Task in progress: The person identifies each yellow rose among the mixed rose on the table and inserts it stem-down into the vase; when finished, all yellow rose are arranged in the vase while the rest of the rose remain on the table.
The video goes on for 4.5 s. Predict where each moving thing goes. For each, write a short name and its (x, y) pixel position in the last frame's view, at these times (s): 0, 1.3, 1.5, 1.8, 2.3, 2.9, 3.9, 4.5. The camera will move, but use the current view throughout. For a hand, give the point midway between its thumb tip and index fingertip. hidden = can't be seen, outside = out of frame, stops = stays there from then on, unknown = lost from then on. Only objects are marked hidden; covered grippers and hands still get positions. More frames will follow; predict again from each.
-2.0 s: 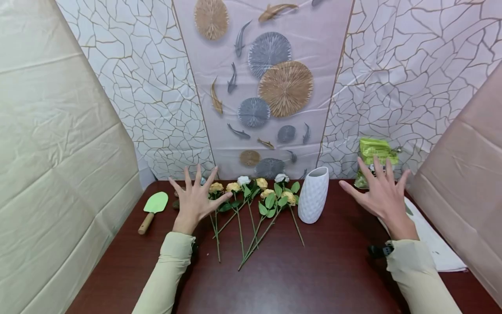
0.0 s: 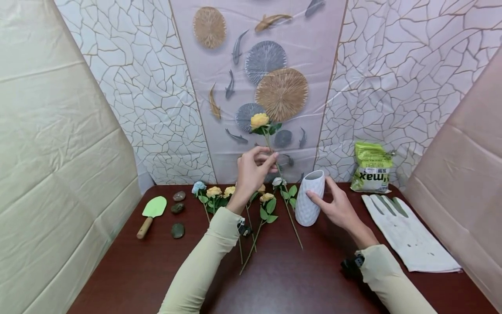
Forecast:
yellow rose: (260, 121) (301, 124) (313, 137) (325, 149) (330, 157) stops
yellow rose: (267, 198) (267, 198) (267, 198) (267, 198) (267, 198) hidden (267, 194) (269, 148)
left hand: (281, 152) (311, 158) (316, 165) (319, 172) (319, 172) (278, 195) (269, 225) (280, 184)

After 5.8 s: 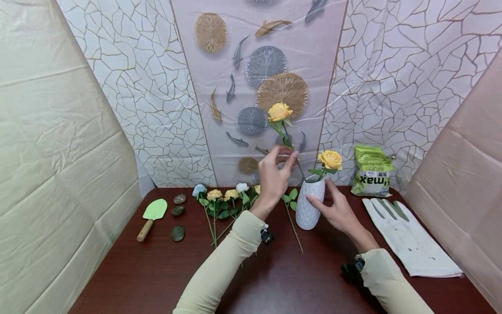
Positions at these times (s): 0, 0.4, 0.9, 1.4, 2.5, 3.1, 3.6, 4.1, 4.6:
yellow rose: (279, 113) (297, 129) (303, 141) (312, 153) stops
yellow rose: (231, 194) (231, 194) (231, 194) (231, 194) (231, 194) (231, 194) (232, 194) (243, 184) (235, 142)
left hand: (301, 152) (309, 166) (312, 170) (314, 170) (245, 199) (242, 212) (241, 210) (239, 195) (248, 170)

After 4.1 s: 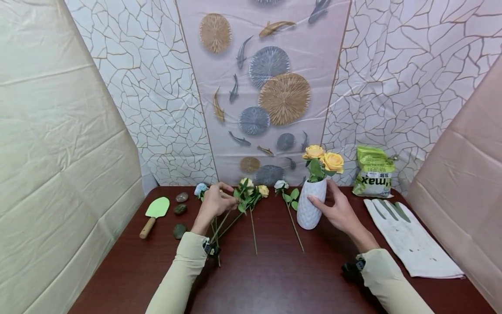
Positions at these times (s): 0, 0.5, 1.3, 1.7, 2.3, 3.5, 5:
yellow rose: (246, 183) (238, 141) (252, 112) (257, 111) (273, 134) (301, 147) (300, 155)
left hand: (241, 194) (250, 169) (277, 139) (281, 140) (296, 158) (311, 165) (253, 201)

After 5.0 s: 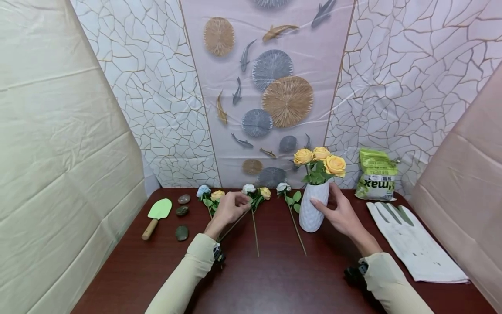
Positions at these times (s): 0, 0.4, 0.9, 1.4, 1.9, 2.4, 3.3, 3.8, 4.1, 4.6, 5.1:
yellow rose: (265, 193) (265, 193) (269, 185) (262, 163) (259, 139) (244, 129) (267, 146) (305, 158) (318, 158) (329, 163) (324, 161)
left hand: (256, 203) (251, 210) (257, 206) (261, 191) (277, 170) (278, 153) (298, 166) (316, 180) (320, 178) (320, 180) (322, 175)

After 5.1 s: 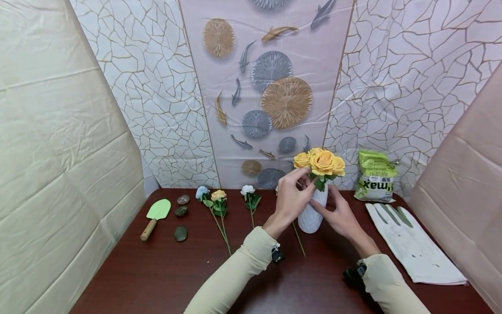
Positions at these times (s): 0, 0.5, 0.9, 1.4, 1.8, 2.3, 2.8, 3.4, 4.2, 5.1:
yellow rose: (323, 162) (313, 169) stops
yellow rose: (219, 195) (219, 195) (219, 195) (219, 195) (219, 195) (219, 195) (219, 196) (220, 197) (241, 177) (235, 137)
left hand: (321, 176) (314, 185) (314, 184) (306, 182) (256, 187) (228, 202) (226, 207) (228, 209) (245, 195) (260, 150)

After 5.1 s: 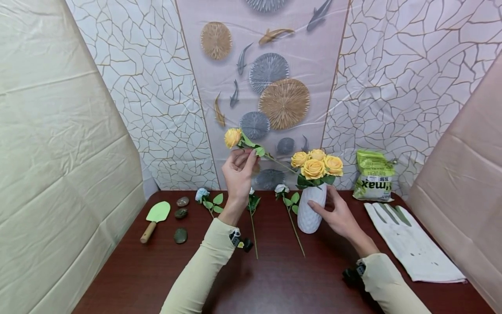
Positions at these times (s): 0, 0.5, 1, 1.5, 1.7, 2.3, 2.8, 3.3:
yellow rose: (233, 138) (240, 136) (246, 136) (249, 146) (257, 149) (270, 157) (297, 172) (305, 172)
left hand: (258, 151) (264, 152) (266, 147) (267, 152) (275, 156) (289, 163) (308, 178) (313, 183)

